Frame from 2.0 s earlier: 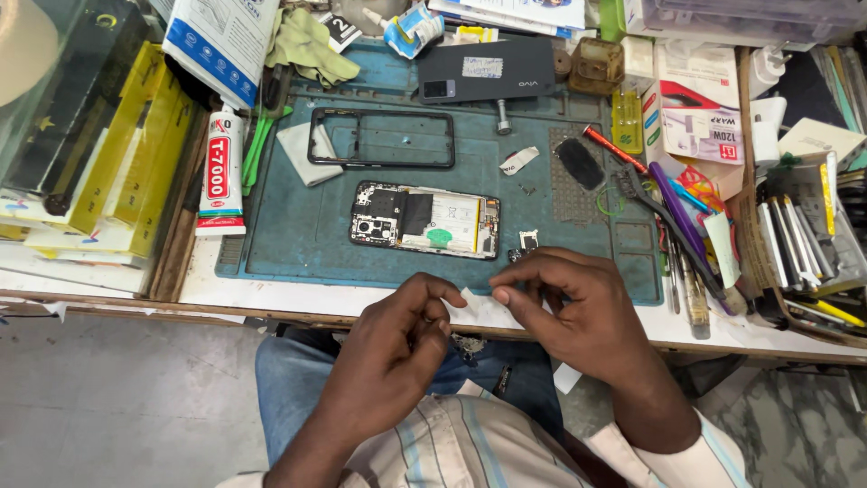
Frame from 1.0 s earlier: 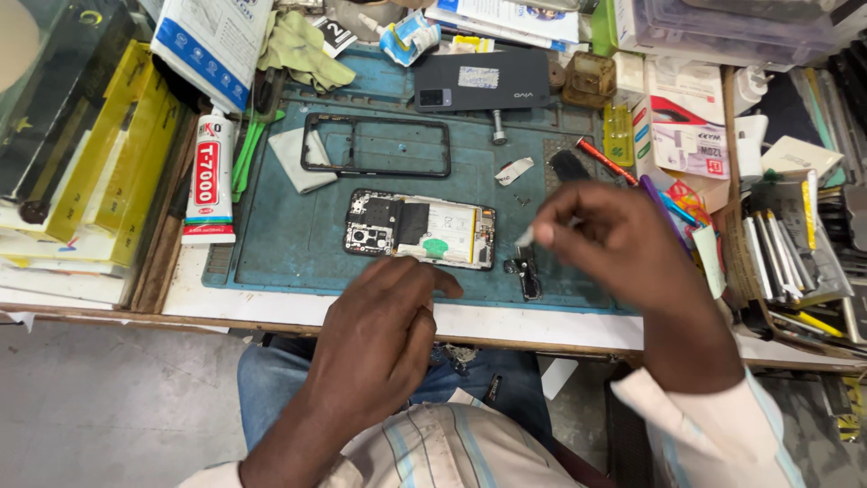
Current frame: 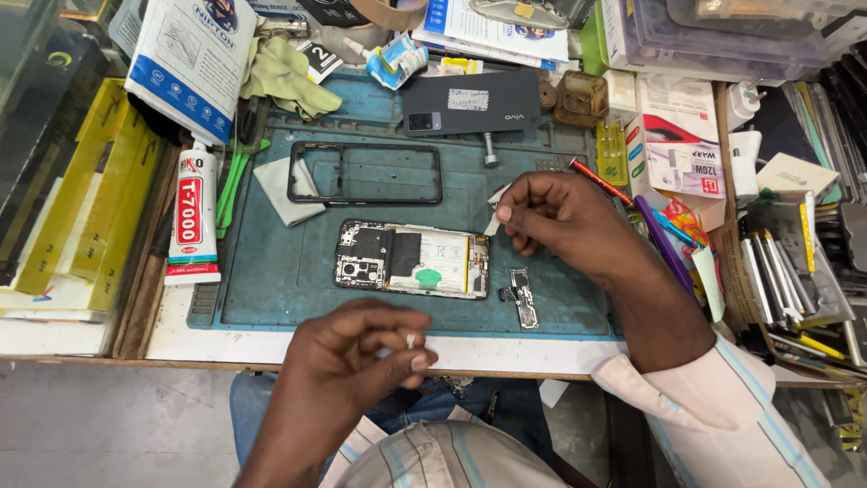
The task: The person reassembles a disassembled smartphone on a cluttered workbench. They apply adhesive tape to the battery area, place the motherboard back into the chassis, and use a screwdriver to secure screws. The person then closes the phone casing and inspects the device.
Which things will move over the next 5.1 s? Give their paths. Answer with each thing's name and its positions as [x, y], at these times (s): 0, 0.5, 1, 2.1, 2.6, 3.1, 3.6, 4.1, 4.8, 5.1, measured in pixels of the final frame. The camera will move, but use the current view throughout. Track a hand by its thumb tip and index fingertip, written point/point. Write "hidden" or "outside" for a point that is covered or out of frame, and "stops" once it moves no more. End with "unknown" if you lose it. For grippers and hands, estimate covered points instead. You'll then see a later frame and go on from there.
small strip of white adhesive tape: [493, 225] [496, 225] [499, 221] [502, 223] [492, 241] [488, 247] stops
left hand: [415, 359]/[422, 326] [302, 424]/[296, 419] [274, 431]/[274, 418] [324, 443]/[312, 442] [354, 447]/[348, 428] [443, 343]/[440, 331] [477, 313]/[460, 280] [485, 319]/[468, 262] [487, 323]/[468, 256] [487, 321]/[465, 251]
right hand: [501, 217]/[504, 221] [510, 216]/[509, 219] [514, 214]/[515, 216] [519, 214]/[517, 215] [503, 233]/[505, 238] [494, 238]/[496, 244] [496, 234]/[499, 243] [492, 238]/[492, 245] stops

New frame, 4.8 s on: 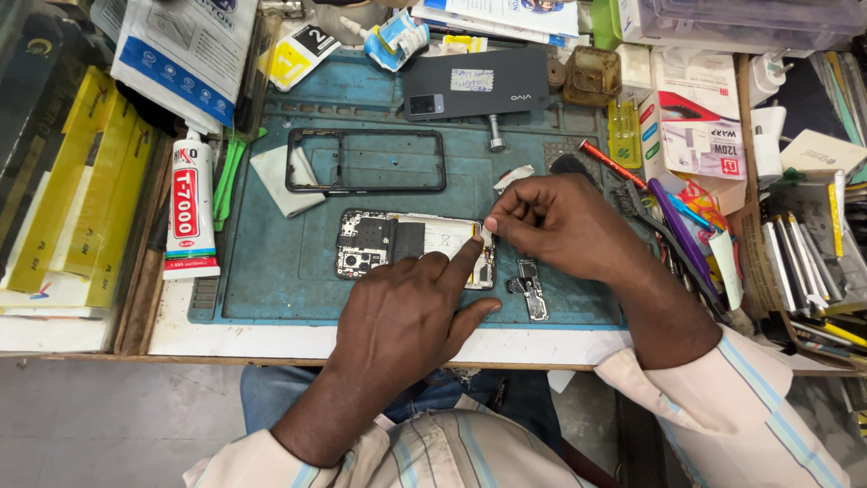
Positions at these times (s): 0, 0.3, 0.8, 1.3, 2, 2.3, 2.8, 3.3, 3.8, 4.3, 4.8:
right hand: [493, 228]/[492, 230] [492, 222]/[494, 228] [490, 226]/[490, 232] [489, 227]/[490, 232] [488, 226]/[489, 232] [487, 227]/[488, 232] [493, 230]/[493, 232] [489, 224]/[493, 226] [491, 228]/[491, 221] [501, 221]/[494, 207] [494, 216]/[486, 201]

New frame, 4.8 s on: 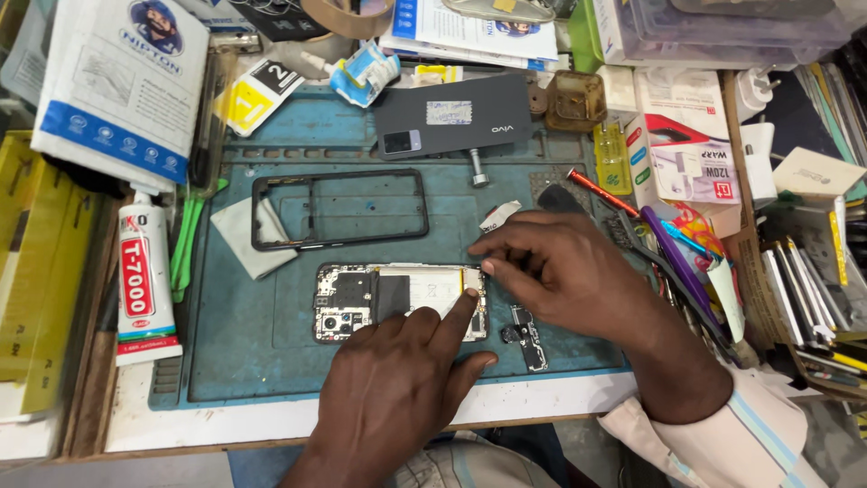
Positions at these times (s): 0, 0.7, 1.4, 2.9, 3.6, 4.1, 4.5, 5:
right hand: [490, 268]/[480, 251] [485, 279]/[484, 267] [484, 280]/[488, 271] [483, 276]/[493, 264] stops

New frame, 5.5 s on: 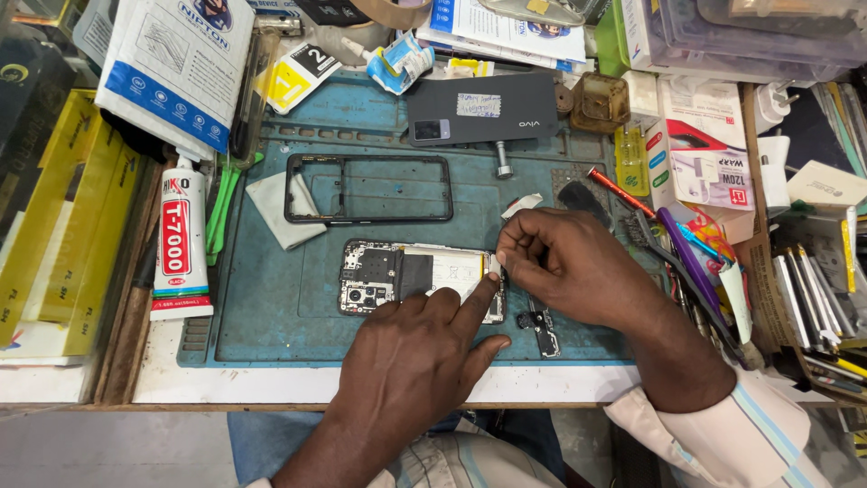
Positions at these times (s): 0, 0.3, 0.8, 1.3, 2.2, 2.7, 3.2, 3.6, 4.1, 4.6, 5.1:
left hand: [500, 348]/[487, 283] [498, 349]/[489, 283] [497, 349]/[483, 267] [499, 348]/[478, 265] [499, 351]/[484, 284] [499, 347]/[485, 283] [496, 346]/[486, 281] [496, 346]/[485, 281] [496, 346]/[488, 282] [496, 344]/[486, 285] [495, 344]/[484, 288]

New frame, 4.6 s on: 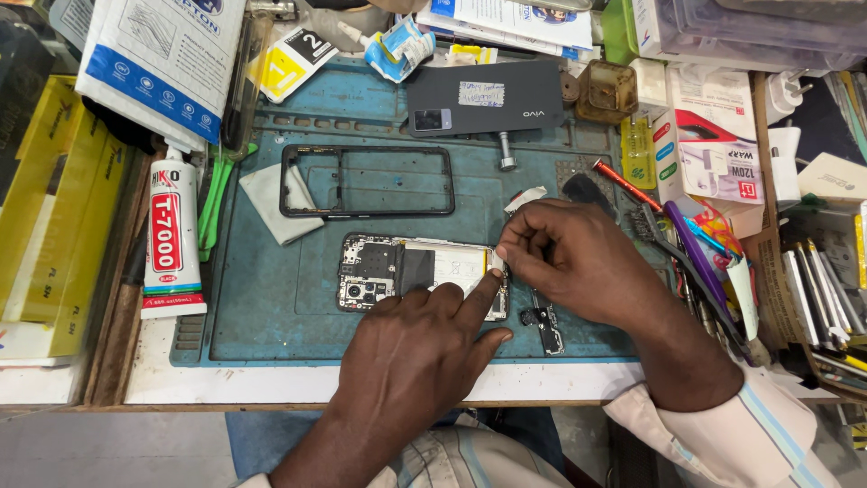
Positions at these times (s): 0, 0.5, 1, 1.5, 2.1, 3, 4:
right hand: [503, 255]/[512, 253] [502, 256]/[512, 251] [503, 245]/[513, 246] [500, 250]/[502, 243] [501, 255]/[501, 245] [503, 255]/[497, 243] [501, 267]/[500, 252]

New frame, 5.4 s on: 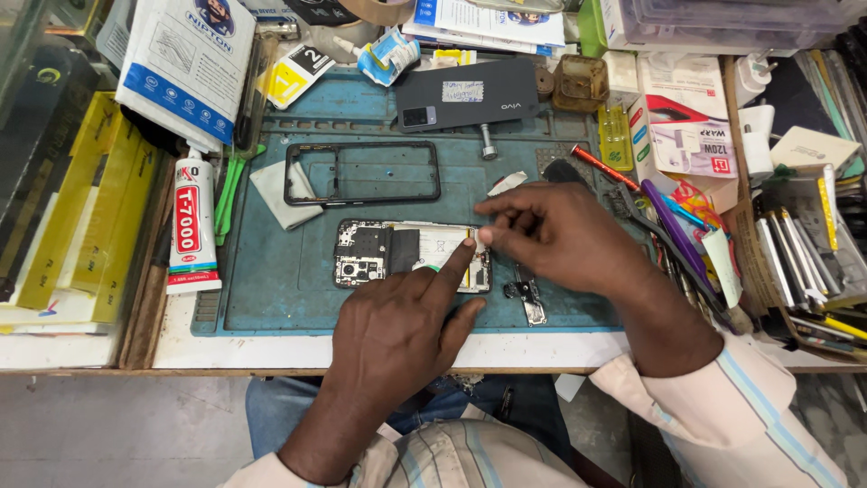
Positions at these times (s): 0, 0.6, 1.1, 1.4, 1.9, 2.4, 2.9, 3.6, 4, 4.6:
small strip of white adhesive tape: [481, 240] [467, 265] [467, 265] [467, 265] [467, 265] [467, 265] [467, 265] hidden hidden hidden
small black phone speaker module: [528, 297] [528, 297] [528, 297] [528, 297] [528, 297] [530, 297] [530, 282] [488, 252] [485, 256] [482, 260]
left hand: [475, 303]/[469, 238] [381, 316]/[389, 221] [386, 396]/[387, 319] [388, 415]/[395, 378] [335, 415]/[340, 408] [283, 308]/[267, 306] [260, 285]/[267, 266] [435, 331]/[428, 288] [463, 352]/[449, 286] [471, 362]/[457, 284]
right hand: [484, 239]/[481, 216] [480, 290]/[479, 256] [423, 381]/[415, 364] [397, 448]/[402, 427] [427, 410]/[405, 395] [539, 333]/[517, 277] [560, 283]/[554, 260] [505, 240]/[497, 221] [490, 257]/[483, 229] [478, 294]/[473, 237]

